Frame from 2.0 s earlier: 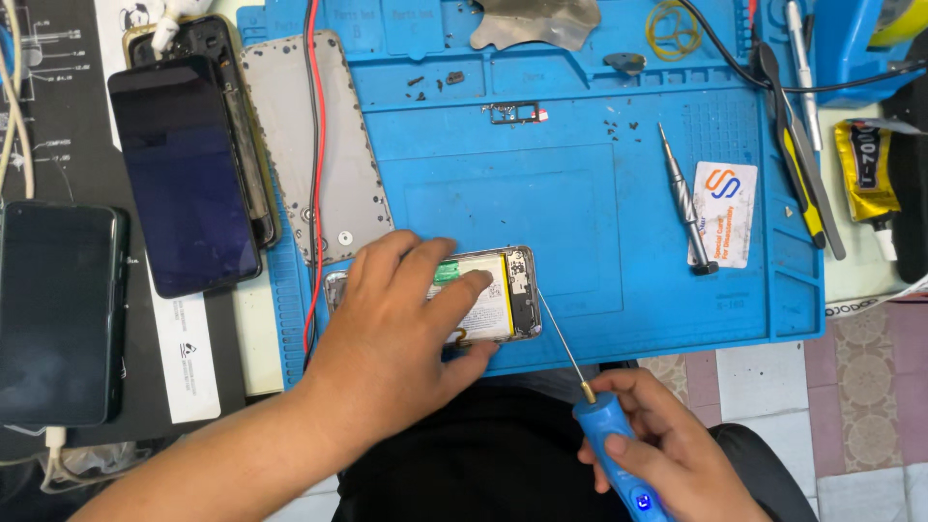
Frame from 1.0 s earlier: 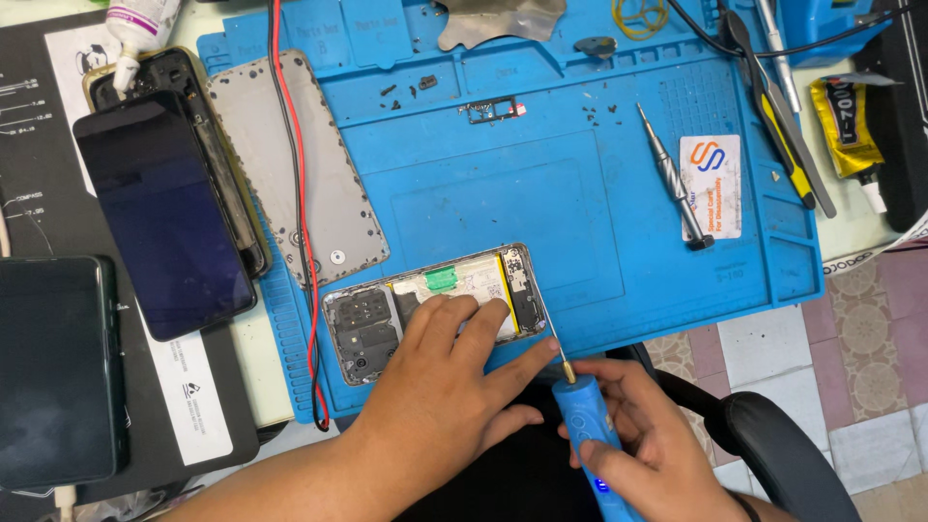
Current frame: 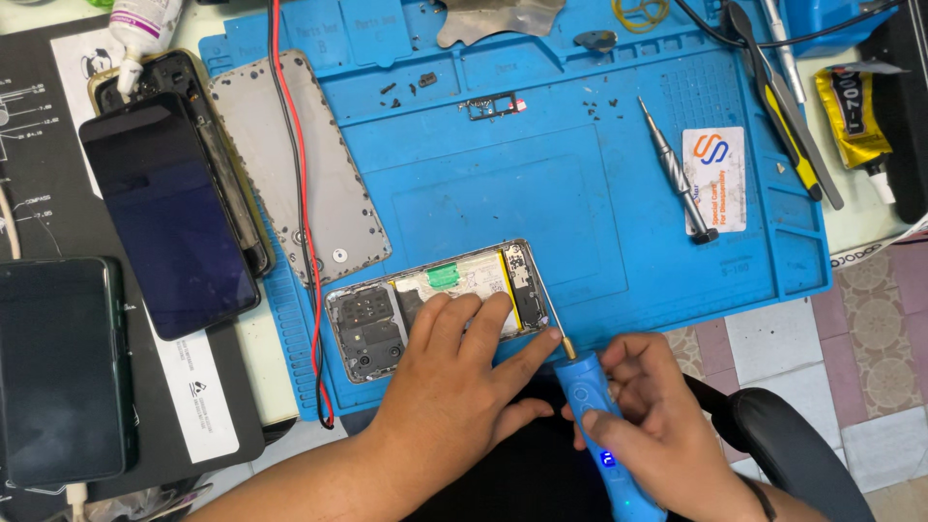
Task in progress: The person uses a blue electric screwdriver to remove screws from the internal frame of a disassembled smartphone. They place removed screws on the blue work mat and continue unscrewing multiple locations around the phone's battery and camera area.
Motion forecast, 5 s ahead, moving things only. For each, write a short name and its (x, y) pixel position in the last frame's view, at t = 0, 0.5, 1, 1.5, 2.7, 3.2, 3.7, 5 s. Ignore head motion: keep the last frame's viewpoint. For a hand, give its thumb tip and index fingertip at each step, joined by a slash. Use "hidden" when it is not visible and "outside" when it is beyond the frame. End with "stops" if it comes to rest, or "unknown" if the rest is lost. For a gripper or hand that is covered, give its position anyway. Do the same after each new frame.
blue electric screwdriver: (587, 393) (641, 359) (623, 373) (609, 376) (597, 398) (594, 398) (594, 394) (620, 368)
left hand: (543, 415)/(552, 333) (546, 412)/(558, 329) (562, 399)/(571, 313) (555, 399)/(563, 314) (557, 412)/(557, 324) (556, 411)/(557, 326) (555, 408)/(556, 323) (567, 389)/(572, 308)
right hand: (590, 420)/(603, 365) (650, 394)/(652, 329) (622, 402)/(632, 340) (600, 402)/(615, 348) (597, 429)/(611, 373) (592, 428)/(607, 373) (592, 418)/(606, 365) (622, 401)/(628, 339)

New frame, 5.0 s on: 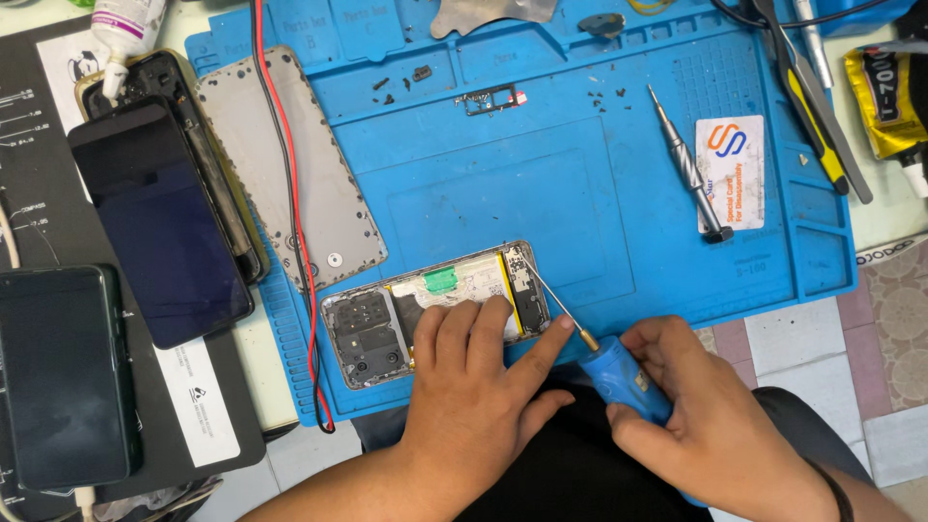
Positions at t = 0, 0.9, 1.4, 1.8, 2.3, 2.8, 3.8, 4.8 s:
blue electric screwdriver: (622, 378) (627, 387) (629, 382) (660, 411) (682, 442) (786, 371) (785, 316) (710, 347)
opened smartphone with exposed battery: (435, 315) (435, 315) (435, 315) (435, 315) (435, 315) (435, 315) (477, 314) (499, 234)
left hand: (565, 404)/(568, 322) (565, 397)/(555, 322) (549, 391)/(535, 344) (533, 372)/(524, 318) (536, 476)/(537, 448) (391, 155)/(365, 176) (495, 366)/(527, 276) (606, 408)/(613, 321)
right hand: (623, 414)/(631, 348) (614, 415)/(629, 354) (613, 409)/(629, 353) (663, 451)/(635, 367) (678, 476)/(649, 426) (759, 395)/(755, 345) (776, 337)/(749, 282) (710, 373)/(680, 285)

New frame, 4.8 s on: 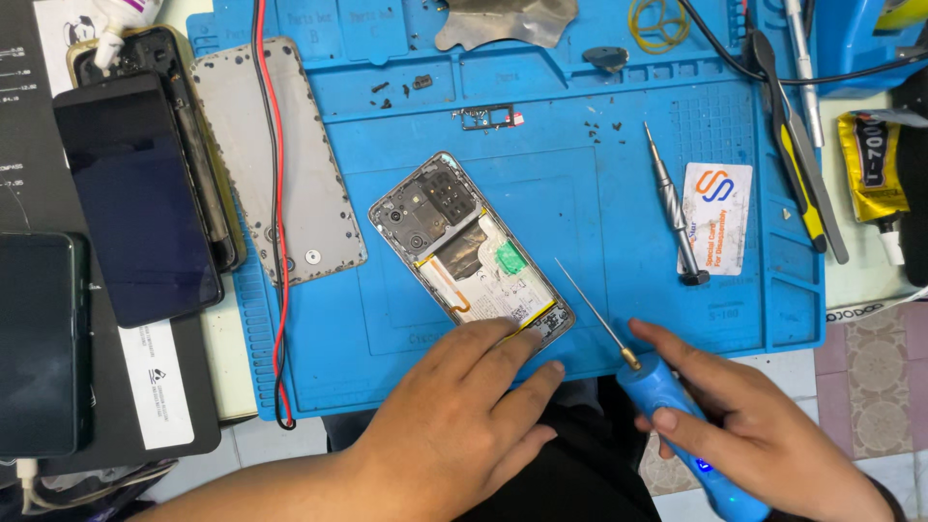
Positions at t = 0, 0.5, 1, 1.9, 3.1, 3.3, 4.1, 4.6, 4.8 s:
blue electric screwdriver: (658, 394) (648, 449) (642, 457) (596, 401) (538, 322) (528, 316) (532, 315) (547, 334) (542, 334)
left hand: (543, 448)/(559, 366) (552, 450)/(588, 366) (549, 450)/(583, 371) (541, 457)/(552, 362) (521, 432)/(513, 336) (519, 430)/(505, 331) (520, 431)/(506, 331) (520, 430)/(515, 341) (521, 430)/(512, 341)
right hand: (654, 421)/(639, 330) (650, 492)/(640, 389) (645, 489)/(640, 398) (587, 432)/(599, 383) (532, 361)/(548, 293) (523, 355)/(540, 287) (527, 356)/(545, 288) (538, 374)/(557, 311) (534, 374)/(552, 308)

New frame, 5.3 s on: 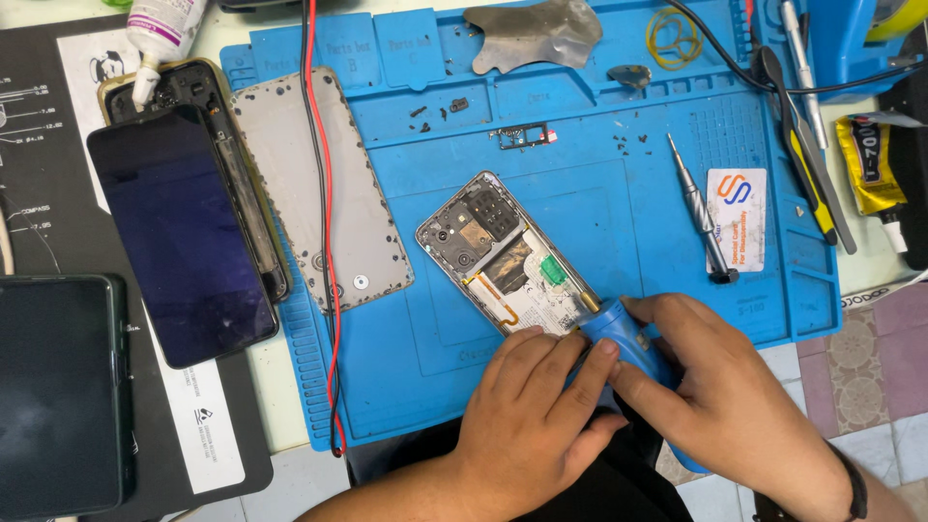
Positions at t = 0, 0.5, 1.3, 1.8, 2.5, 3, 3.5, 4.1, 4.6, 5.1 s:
blue electric screwdriver: (624, 336) (616, 329) (612, 325) (660, 368) (679, 456) (798, 405) (754, 391) (730, 358) (719, 363) (724, 364)
left hand: (615, 429)/(610, 343) (613, 430)/(602, 340) (615, 431)/(597, 335) (554, 433)/(527, 403) (541, 504)/(528, 491) (435, 411)/(409, 417) unknown
right hand: (617, 373)/(628, 314) (612, 370)/(623, 305) (612, 367)/(616, 294) (652, 415)/(626, 324) (677, 497)/(651, 455) (762, 422)/(752, 380) (738, 419)/(717, 365) (746, 378)/(711, 325) (734, 389)/(702, 336) (737, 391)/(708, 339)

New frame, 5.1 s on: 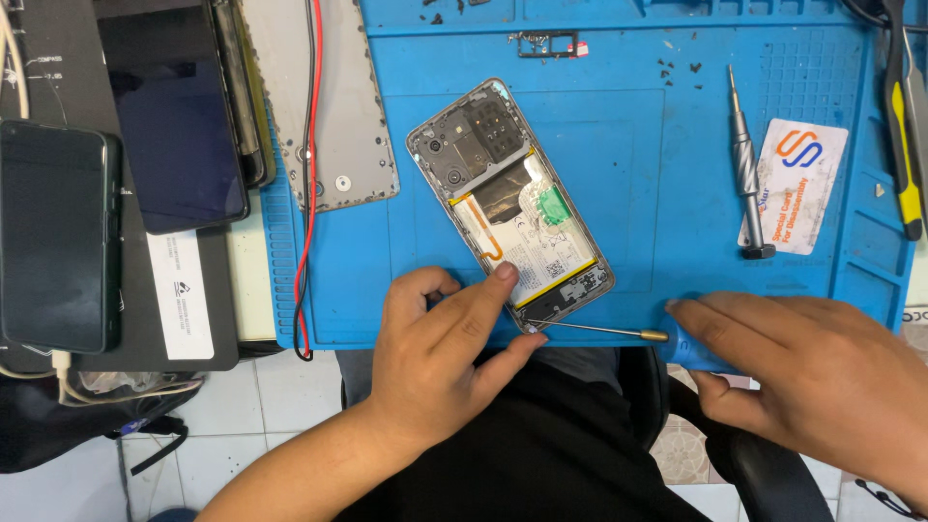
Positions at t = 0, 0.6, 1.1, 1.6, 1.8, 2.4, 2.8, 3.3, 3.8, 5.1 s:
blue electric screwdriver: (696, 347) (682, 355) (638, 432) (612, 456) (606, 454) (584, 458) (565, 441) (567, 438) (560, 433) (719, 309)
left hand: (538, 342)/(511, 264) (530, 336)/(480, 245) (498, 345)/(466, 254) (477, 363)/(434, 265) (489, 375)/(439, 268) (481, 374)/(432, 259) (485, 370)/(423, 253) (487, 361)/(387, 246) (489, 353)/(379, 248) (494, 354)/(410, 240)
right hand: (704, 379)/(684, 315) (685, 398)/(674, 322) (628, 464)/(641, 393) (593, 484)/(607, 414) (593, 480)/(606, 412) (566, 485)/(576, 424) (551, 471)/(560, 405) (552, 468)/(562, 407) (542, 460)/(554, 393) (732, 337)/(685, 265)

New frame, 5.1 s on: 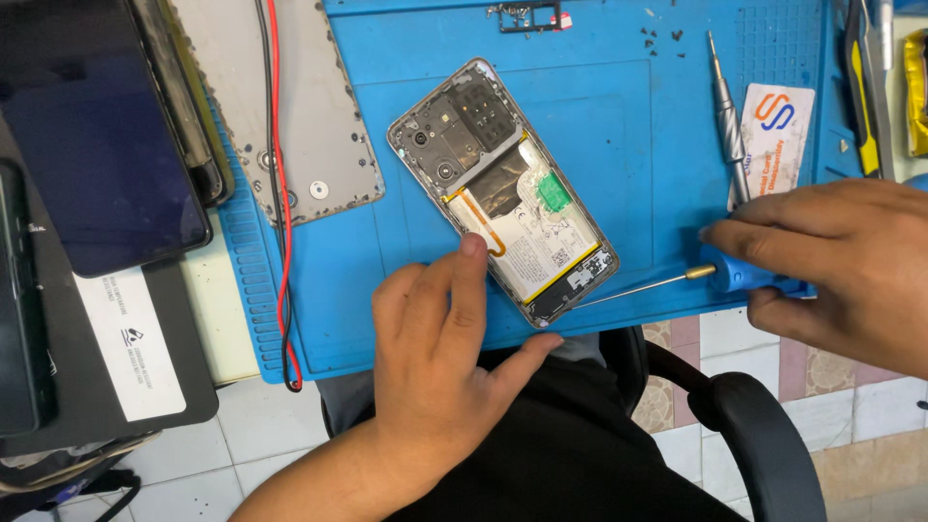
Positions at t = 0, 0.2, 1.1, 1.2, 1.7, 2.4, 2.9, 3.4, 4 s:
blue electric screwdriver: (744, 268) (738, 260) (720, 291) (717, 305) (717, 344) (697, 360) (656, 416) (671, 426) (804, 369)
left hand: (546, 345)/(470, 236) (545, 337)/(475, 232) (527, 327)/(475, 228) (529, 328)/(476, 227) (527, 332)/(479, 237) (527, 333)/(483, 243) (526, 336)/(485, 246) (533, 436)/(536, 411) (369, 231)/(340, 239)
right hand: (757, 293)/(708, 230) (757, 279)/(699, 226) (735, 316)/(687, 255) (733, 333)/(689, 269) (723, 365)/(698, 302) (700, 394)/(680, 314) (643, 450)/(636, 383) (656, 465)/(617, 393) (761, 391)/(751, 339)

